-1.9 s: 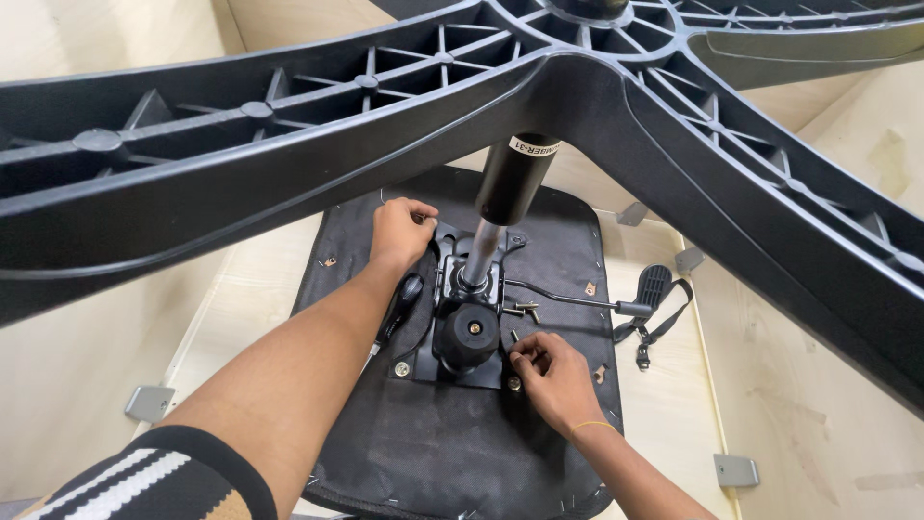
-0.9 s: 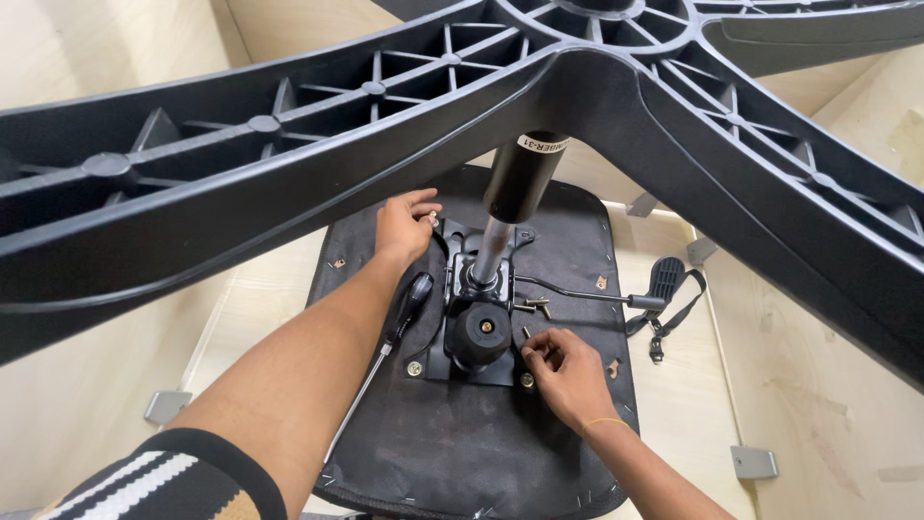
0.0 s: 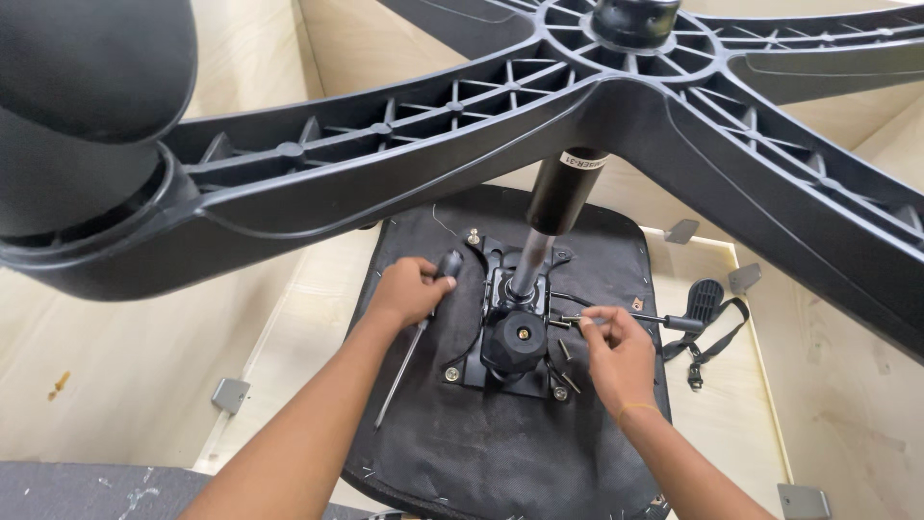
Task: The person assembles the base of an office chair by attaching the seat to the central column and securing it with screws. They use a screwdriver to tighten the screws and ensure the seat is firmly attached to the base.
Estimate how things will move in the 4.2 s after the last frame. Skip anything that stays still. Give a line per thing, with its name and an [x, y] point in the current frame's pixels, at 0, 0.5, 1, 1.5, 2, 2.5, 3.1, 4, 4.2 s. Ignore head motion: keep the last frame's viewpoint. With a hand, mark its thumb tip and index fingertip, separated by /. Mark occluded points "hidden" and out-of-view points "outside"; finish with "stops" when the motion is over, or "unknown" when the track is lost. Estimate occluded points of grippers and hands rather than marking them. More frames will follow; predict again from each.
black-handled screwdriver: [424, 321] [452, 219] [457, 194] [468, 193] [469, 194] [467, 194] [472, 193] [473, 182] hidden
left hand: [453, 284]/[436, 275] [450, 178]/[449, 165] [440, 161]/[434, 158] [447, 161]/[445, 159] [451, 163]/[448, 162] [449, 162]/[445, 162] [453, 168]/[455, 167] [506, 162]/[499, 151] [502, 154]/[497, 145]
right hand: [584, 321]/[584, 318] [560, 212]/[556, 216] [554, 214]/[549, 210] [556, 219]/[552, 215] [554, 224]/[554, 221] [558, 226]/[555, 219] [554, 226]/[557, 220] [553, 222]/[555, 220] [550, 215]/[551, 213]

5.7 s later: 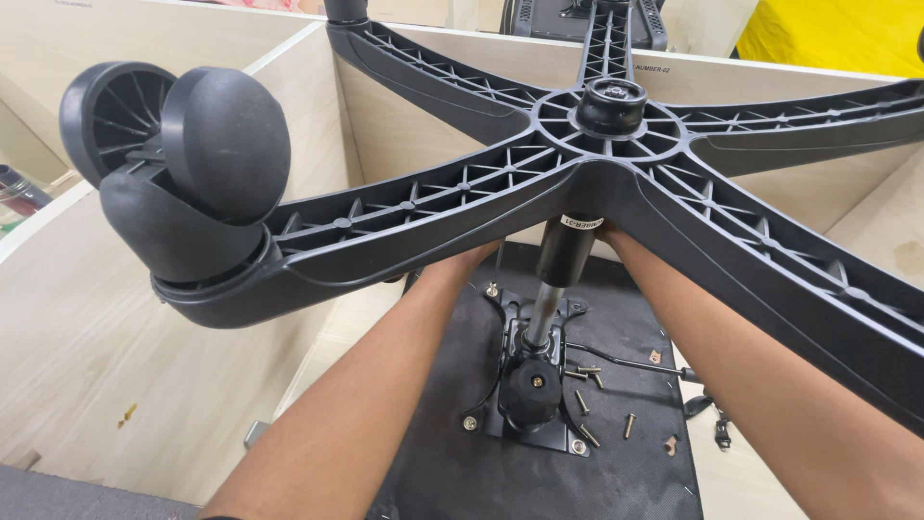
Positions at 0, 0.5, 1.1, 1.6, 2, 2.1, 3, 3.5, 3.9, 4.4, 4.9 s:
left hand: [511, 201]/[505, 187] [518, 191]/[511, 183] [505, 156]/[510, 163] [500, 177]/[499, 185] [507, 200]/[506, 192] [503, 213]/[505, 206] [511, 253]/[502, 231] [517, 242]/[505, 214] [503, 233]/[499, 223] [500, 229]/[492, 217] [496, 238]/[486, 220]
right hand: [577, 176]/[569, 177] [573, 180]/[567, 177] [570, 185]/[562, 177] [582, 174]/[574, 172] [580, 187]/[573, 192] [586, 207]/[583, 213] [517, 250]/[507, 228] [521, 238]/[513, 220] [509, 241]/[501, 219] [495, 225]/[482, 185] [479, 228]/[470, 205]

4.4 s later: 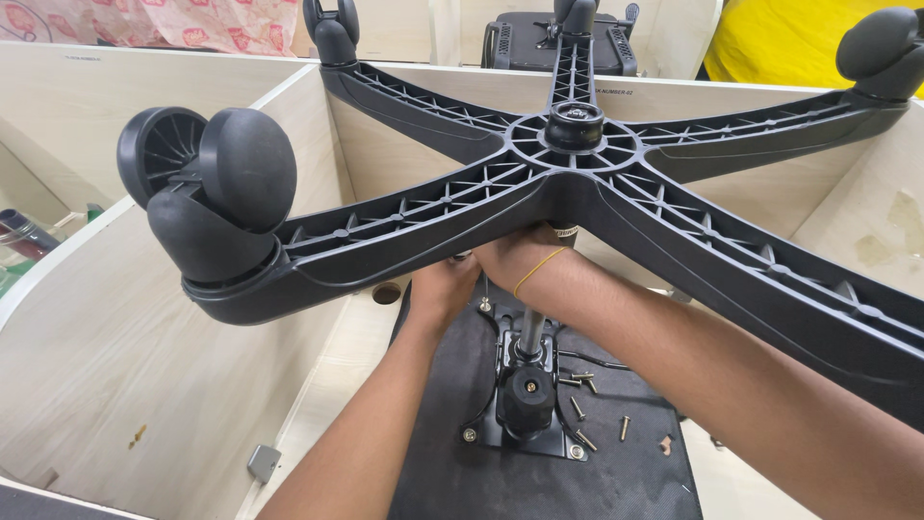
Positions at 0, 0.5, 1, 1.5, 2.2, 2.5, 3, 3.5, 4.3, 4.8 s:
black-handled screwdriver: [479, 266] [475, 271] [469, 273] [480, 368] [542, 378] [534, 385] [477, 356] [475, 341] [473, 318] [468, 294]
black five-star chair base with casters: [573, 149] [573, 149] [573, 149] [573, 149] [573, 149] [575, 158] [463, 134] [448, 105] [610, 159] [610, 159]
left hand: [486, 244]/[479, 234] [483, 253]/[473, 236] [454, 244]/[450, 250] [452, 308]/[427, 298] [275, 305]/[321, 280] [137, 313]/[248, 250] [229, 274]/[312, 252] [381, 218]/[400, 204] [435, 278]/[442, 275] [466, 289]/[474, 266]
right hand: [482, 241]/[468, 205] [467, 245]/[457, 224] [512, 290]/[500, 257] [503, 385]/[504, 344] [547, 401]/[560, 388] [542, 409]/[552, 381] [477, 376]/[496, 352] [423, 348]/[447, 332] [471, 299]/[486, 313] [468, 288]/[481, 278]

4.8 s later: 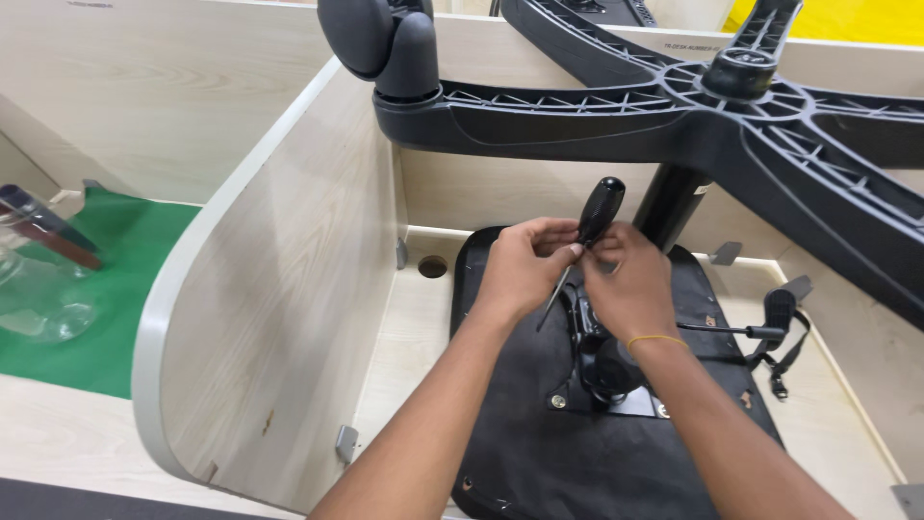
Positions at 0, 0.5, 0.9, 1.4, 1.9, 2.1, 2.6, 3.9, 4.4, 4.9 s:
black-handled screwdriver: [579, 254] [583, 229] [574, 220] [572, 215] [571, 214] [570, 211] [566, 210] [563, 207] [565, 196] [563, 195]
left hand: [578, 249]/[577, 225] [554, 237]/[578, 203] [548, 244]/[571, 185] [547, 236]/[568, 182] [567, 216]/[569, 181] [587, 191]/[565, 174] [587, 179]/[573, 172] [591, 186]/[575, 175] [584, 182]/[573, 175] [583, 180]/[573, 172]
right hand: [581, 248]/[591, 236] [589, 220]/[602, 202] [580, 210]/[594, 192] [577, 206]/[587, 189] [574, 207]/[584, 184] [577, 205]/[583, 175] [579, 212]/[576, 197] [567, 209]/[572, 199] stops

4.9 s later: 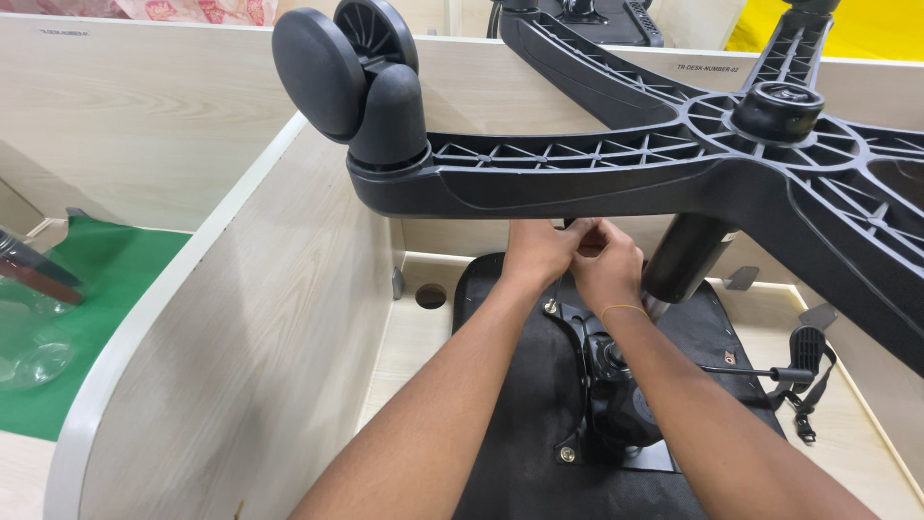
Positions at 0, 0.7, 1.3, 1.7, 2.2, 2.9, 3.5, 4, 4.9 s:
left hand: [590, 219]/[581, 209] [590, 210]/[584, 205] [587, 206]/[585, 209] [590, 206]/[583, 202] [592, 210]/[580, 213] [599, 210]/[592, 208] [605, 216]/[591, 203] [616, 224]/[599, 204] [604, 227]/[586, 205]
right hand: [568, 245]/[575, 237] [570, 240]/[568, 225] [571, 235]/[575, 219] [569, 240]/[577, 227] [570, 242]/[575, 234] [568, 247]/[573, 228] [567, 252]/[572, 242] [570, 259]/[578, 257] [572, 245]/[585, 242]

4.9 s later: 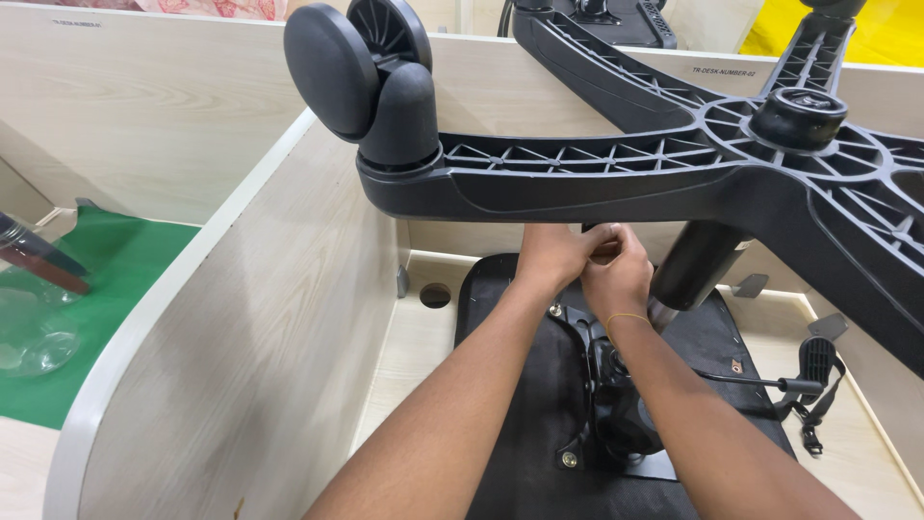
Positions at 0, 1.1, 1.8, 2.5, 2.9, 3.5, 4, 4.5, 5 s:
left hand: [614, 230]/[597, 207] [591, 240]/[585, 223] [594, 248]/[576, 238] [585, 248]/[574, 236] [583, 243]/[567, 228] [592, 247]/[576, 229] [602, 248]/[590, 224] [590, 243]/[589, 232] [603, 246]/[582, 226]
right hand: [581, 247]/[594, 245] [582, 244]/[585, 232] [583, 248]/[587, 248] [573, 260]/[579, 253] [573, 255]/[573, 242] [579, 251]/[580, 246] [589, 255]/[586, 245] [580, 256]/[579, 251] [583, 266]/[579, 253]

